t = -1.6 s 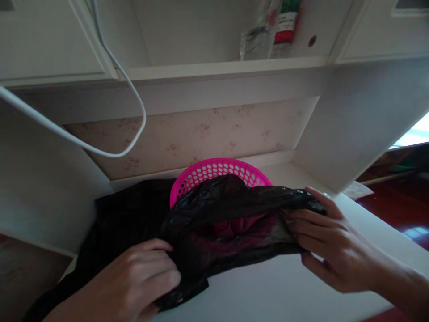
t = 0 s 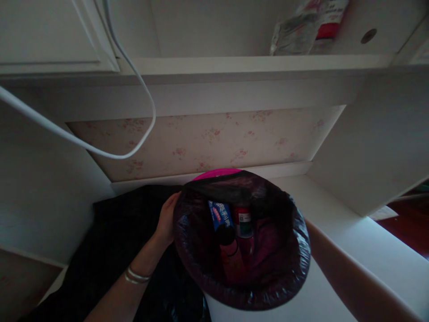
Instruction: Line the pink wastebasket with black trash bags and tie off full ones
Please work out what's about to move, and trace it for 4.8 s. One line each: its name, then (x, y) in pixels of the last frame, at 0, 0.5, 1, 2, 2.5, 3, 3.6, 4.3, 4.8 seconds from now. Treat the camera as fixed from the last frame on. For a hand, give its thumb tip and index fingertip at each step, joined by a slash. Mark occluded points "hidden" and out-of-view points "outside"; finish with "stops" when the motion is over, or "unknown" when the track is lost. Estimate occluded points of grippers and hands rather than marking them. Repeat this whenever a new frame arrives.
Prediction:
filled black trash bag: (241, 240) (239, 235) (236, 235) (234, 232) (222, 232) (223, 234) (224, 234) (224, 235) (222, 232)
pink plastic wastebasket: (240, 238) (240, 238) (240, 238) (235, 234) (221, 235) (221, 237) (221, 239) (223, 245) (231, 302)
left hand: (186, 196)/(185, 198) (190, 210)/(192, 215) (176, 221)/(176, 217) (216, 274)/(211, 246) unknown

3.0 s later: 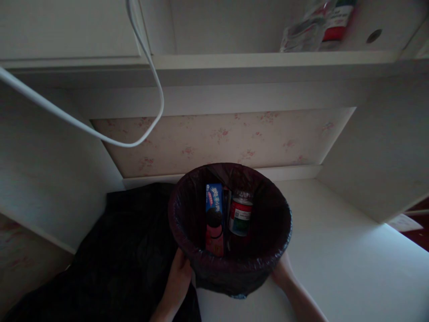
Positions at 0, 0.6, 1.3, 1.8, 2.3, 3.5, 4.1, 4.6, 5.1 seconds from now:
filled black trash bag: (230, 230) (231, 230) (231, 231) (229, 227) (234, 239) (233, 232) (230, 226) (233, 223) (231, 222)
pink plastic wastebasket: (230, 227) (230, 228) (233, 230) (244, 274) stops
left hand: (198, 251)/(198, 239) (197, 250)/(197, 240) (193, 259)/(193, 253) unknown
right hand: (258, 238)/(254, 235) (259, 238)/(254, 235) (264, 243)/(262, 239) (283, 254)/(272, 244) (338, 282)/(326, 280) (297, 232)/(291, 214) (294, 183)/(289, 174) (292, 168)/(290, 157) (281, 173)/(278, 159)

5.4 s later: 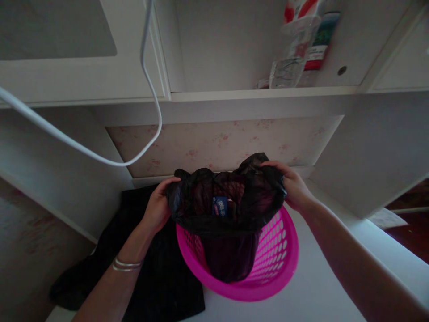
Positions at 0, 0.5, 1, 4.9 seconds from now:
filled black trash bag: (227, 216) (236, 215) (228, 218) (228, 256)
left hand: (182, 193)/(178, 181) (163, 192)/(162, 189) (134, 190)/(146, 173) (217, 220)/(208, 208)

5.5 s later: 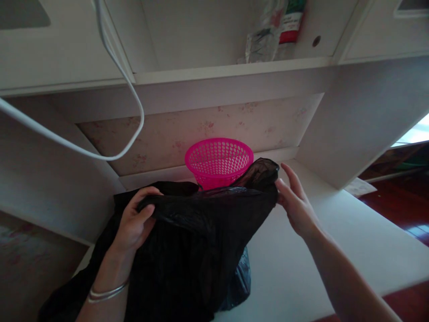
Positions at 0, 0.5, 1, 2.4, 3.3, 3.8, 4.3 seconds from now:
filled black trash bag: (211, 237) (216, 238) (224, 241) (220, 235) (222, 234) (220, 238) (223, 270)
left hand: (156, 204)/(154, 194) (165, 225)/(164, 222) (145, 201)/(153, 195) (121, 199)/(114, 195) (110, 195)/(110, 195) (154, 211)/(164, 197) (189, 210)/(190, 225)
right hand: (279, 181)/(280, 166) (273, 214)/(276, 220) unknown

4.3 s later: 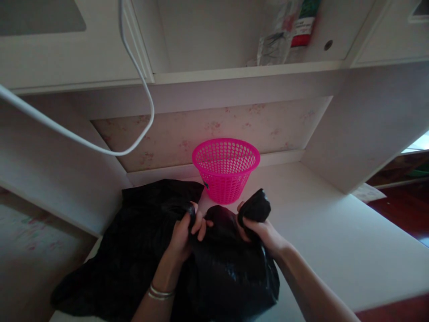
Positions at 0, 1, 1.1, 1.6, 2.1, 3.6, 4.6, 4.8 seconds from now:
filled black trash bag: (229, 264) (226, 271) (228, 271) (225, 265) (224, 271) stops

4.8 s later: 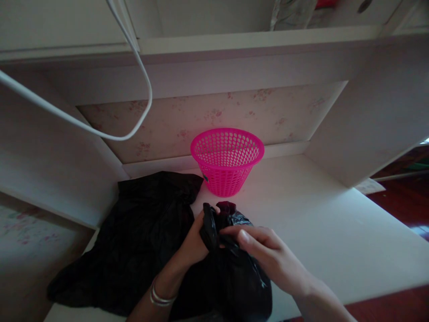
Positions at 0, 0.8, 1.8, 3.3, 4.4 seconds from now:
filled black trash bag: (227, 276) (222, 275) (227, 271) (233, 271) (235, 265)
left hand: (227, 235)/(219, 214) (217, 216)/(220, 219) (219, 236)/(231, 230) (227, 247)/(240, 242) (223, 269)/(233, 278)
right hand: (235, 238)/(219, 239) (222, 235)/(223, 238) (231, 222)/(224, 215) (226, 220)/(217, 216) (232, 192)/(230, 195)

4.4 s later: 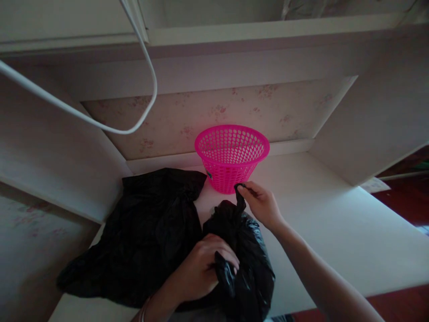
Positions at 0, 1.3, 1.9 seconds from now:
filled black trash bag: (241, 259) (229, 264) (307, 208)
left hand: (229, 264)/(240, 272) (233, 217)/(244, 217) (216, 246)/(216, 243)
right hand: (237, 188)/(234, 191) (229, 231)/(224, 228) (313, 196)/(306, 190)

